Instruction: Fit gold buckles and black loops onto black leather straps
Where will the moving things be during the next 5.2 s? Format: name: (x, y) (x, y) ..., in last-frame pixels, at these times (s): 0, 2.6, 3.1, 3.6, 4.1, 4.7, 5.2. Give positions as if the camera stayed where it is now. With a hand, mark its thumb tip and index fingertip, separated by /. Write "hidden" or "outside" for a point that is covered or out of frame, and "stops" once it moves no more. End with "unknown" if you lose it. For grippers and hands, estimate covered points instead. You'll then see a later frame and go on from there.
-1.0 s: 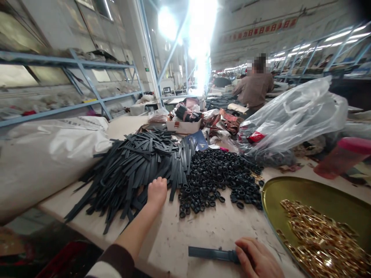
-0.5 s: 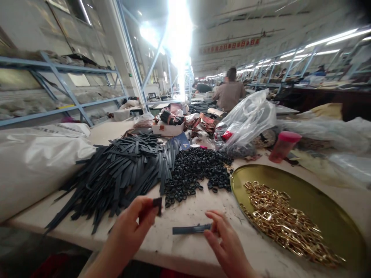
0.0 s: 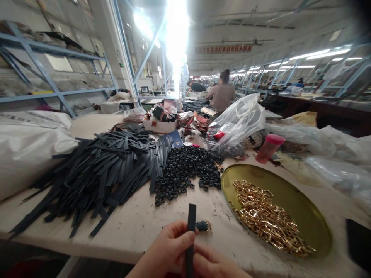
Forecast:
black leather strap: (191, 238) hidden (210, 234) (205, 234) (198, 222) (207, 239) (210, 250)
gold buckle: hidden hidden hidden hidden (210, 215) (212, 227) (205, 251)

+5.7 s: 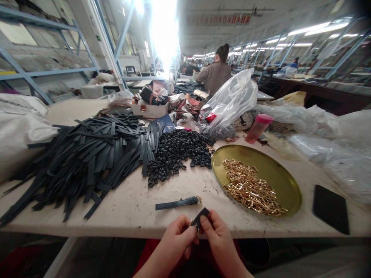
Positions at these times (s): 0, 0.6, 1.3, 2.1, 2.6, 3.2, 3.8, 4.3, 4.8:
black leather strap: (198, 221) (193, 217) (175, 188) (191, 218) (191, 219) (188, 218) (198, 241) (202, 255) (196, 248)
gold buckle: (194, 225) (188, 220) hidden hidden (189, 216) (195, 217) (212, 235) (218, 237) (210, 246)
black loop: hidden hidden (191, 167) (196, 215) (196, 218) (195, 220) hidden hidden hidden
left hand: (197, 227)/(192, 232) (194, 222)/(186, 226) (178, 193)/(179, 200) (195, 217)/(195, 226) (191, 220)/(190, 212) (191, 221)/(187, 221) (202, 241)/(199, 239) (200, 257)/(201, 248) (198, 253)/(198, 245)
right hand: (201, 219)/(200, 228) (193, 219)/(197, 225) (193, 168)/(191, 170) (198, 209)/(197, 216) (206, 208)/(200, 224) (197, 220)/(195, 224) (201, 236)/(199, 236) (203, 240)/(205, 247) (198, 242)/(199, 247)

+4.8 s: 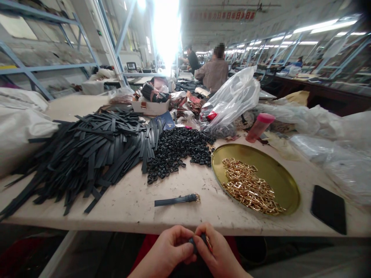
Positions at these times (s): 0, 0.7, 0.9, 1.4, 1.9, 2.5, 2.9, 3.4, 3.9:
black leather strap: (194, 243) (192, 248) (191, 237) (187, 223) (169, 199) stops
black leather strap: hidden hidden hidden hidden hidden (171, 176) (177, 203) (169, 196) (160, 183)
gold buckle: (208, 242) (206, 243) hidden hidden hidden (197, 197) stops
black loop: hidden hidden hidden hidden hidden hidden hidden (185, 166) (194, 186)
left hand: (195, 248)/(196, 241) (191, 256)/(193, 258) (190, 247)/(191, 250) (188, 228)/(193, 237) (149, 166)/(150, 166) (156, 191)/(161, 188) (182, 203)/(185, 202) (172, 193)/(177, 192) (161, 175)/(159, 175)
right hand: (196, 238)/(197, 243) (196, 245)/(192, 243) (194, 237)/(190, 236) (191, 228)/(186, 224) (186, 189)/(184, 190) (201, 179)/(199, 175) (188, 170)/(186, 174) (185, 167)/(181, 164) (198, 183)/(197, 185)

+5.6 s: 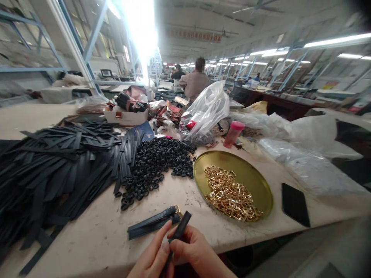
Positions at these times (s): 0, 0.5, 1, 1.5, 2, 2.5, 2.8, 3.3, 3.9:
black leather strap: (179, 232) (173, 232) (167, 233) (161, 234) (159, 237) (158, 230) (159, 237) (166, 242) (169, 251)
gold buckle: hidden hidden (201, 183) (170, 242) (170, 236) (168, 233) (170, 236) (175, 232) (175, 240)
right hand: (170, 247)/(170, 239) (212, 178)/(213, 180) (201, 183)/(201, 190) (167, 249)/(172, 241) (168, 247)/(170, 226) (172, 237)/(167, 241) (174, 245)/(165, 238) (176, 235)/(177, 244) (173, 244)/(176, 241)

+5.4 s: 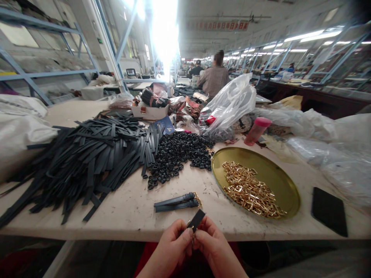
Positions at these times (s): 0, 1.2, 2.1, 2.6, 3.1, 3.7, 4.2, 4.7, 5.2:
black leather strap: (195, 222) (183, 190) (190, 218) (187, 215) (185, 218) (194, 249) (196, 267) (199, 269) outside
gold buckle: (190, 225) hidden hidden (186, 214) (196, 217) hidden hidden hidden hidden
black loop: hidden (193, 162) (193, 214) (193, 215) (192, 221) hidden hidden hidden hidden
left hand: (195, 228)/(190, 239) (184, 193)/(184, 201) (191, 220)/(191, 225) (188, 218)/(186, 212) (190, 222)/(186, 224) (196, 255)/(193, 245) (192, 274)/(195, 259) outside/(203, 263) outside/(210, 277)
right hand: (192, 233)/(193, 228) (196, 165)/(194, 166) (196, 215)/(196, 215) (199, 204)/(195, 216) (194, 217)/(196, 223) (200, 247)/(197, 248) (202, 263)/(197, 262) (207, 267)/(201, 270) outside

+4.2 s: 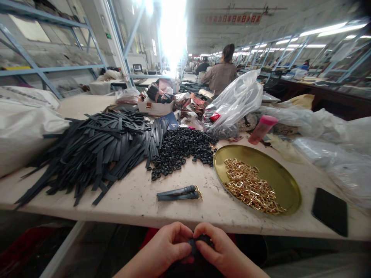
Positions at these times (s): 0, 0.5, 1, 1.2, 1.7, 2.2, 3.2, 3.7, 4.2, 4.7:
black leather strap: (194, 246) (196, 252) (202, 265) (199, 249) (191, 234) (187, 215) (174, 188) (173, 183) stops
black leather strap: hidden hidden hidden hidden hidden hidden (144, 184) (183, 201) (176, 193) (167, 183)
left hand: (190, 254)/(193, 242) (195, 260)/(201, 246) (206, 270)/(206, 258) (201, 256)/(200, 265) (189, 240)/(191, 257) (188, 217)/(189, 228) (144, 184)/(143, 190) (188, 200)/(190, 198) (181, 192)/(182, 191) (165, 176)/(163, 168)
right hand: (199, 246)/(195, 245) (204, 249)/(198, 251) (209, 262)/(201, 264) (204, 249)/(201, 251) (196, 236)/(192, 239) (191, 212)/(187, 213) (194, 182)/(192, 178) (193, 169)/(188, 170) (197, 169)/(191, 169) (182, 199)/(180, 200)

